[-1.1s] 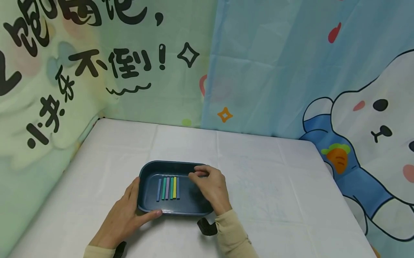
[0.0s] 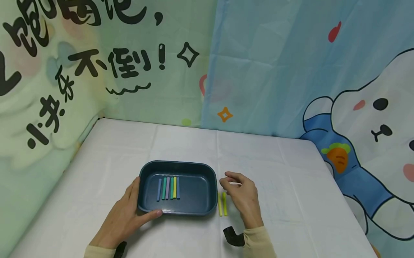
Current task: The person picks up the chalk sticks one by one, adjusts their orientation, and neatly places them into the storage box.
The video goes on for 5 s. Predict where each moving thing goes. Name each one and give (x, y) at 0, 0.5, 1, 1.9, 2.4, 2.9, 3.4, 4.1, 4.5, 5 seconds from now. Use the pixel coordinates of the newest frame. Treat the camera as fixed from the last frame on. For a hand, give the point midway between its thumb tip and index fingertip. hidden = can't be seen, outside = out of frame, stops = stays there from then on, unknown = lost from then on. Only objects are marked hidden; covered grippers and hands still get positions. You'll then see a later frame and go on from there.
bright yellow chalk stick: (225, 204) (225, 204) (225, 204) (226, 203) (227, 201) (229, 196) (223, 191) (212, 179) (202, 177) (190, 178)
right hand: (235, 173) (239, 183) (238, 191) (238, 191) (239, 189) (241, 184) (236, 179) (226, 168) (216, 166) (205, 167)

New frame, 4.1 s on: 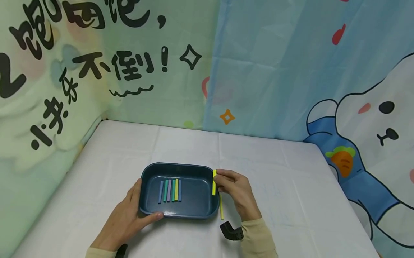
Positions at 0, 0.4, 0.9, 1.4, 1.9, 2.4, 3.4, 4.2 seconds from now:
bright yellow chalk stick: (214, 182) (204, 179) (192, 180) (185, 181) (181, 185) (183, 188) stops
right hand: (228, 171) (218, 168) (207, 170) (200, 170) (197, 174) (199, 177) (199, 179) (202, 174)

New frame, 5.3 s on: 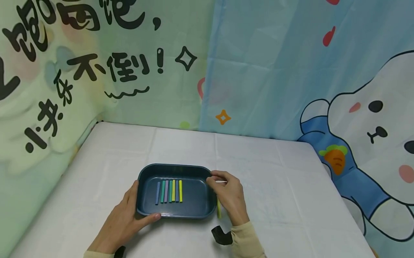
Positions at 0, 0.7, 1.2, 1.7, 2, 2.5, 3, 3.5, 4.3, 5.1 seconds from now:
pale yellow chalk stick: (219, 208) (219, 208) (219, 208) (219, 206) (220, 206) (222, 204) (223, 197) (219, 188) (196, 185) (183, 187)
right hand: (223, 172) (233, 182) (230, 188) (228, 190) (228, 191) (233, 189) (235, 182) (231, 174) (211, 170) (198, 174)

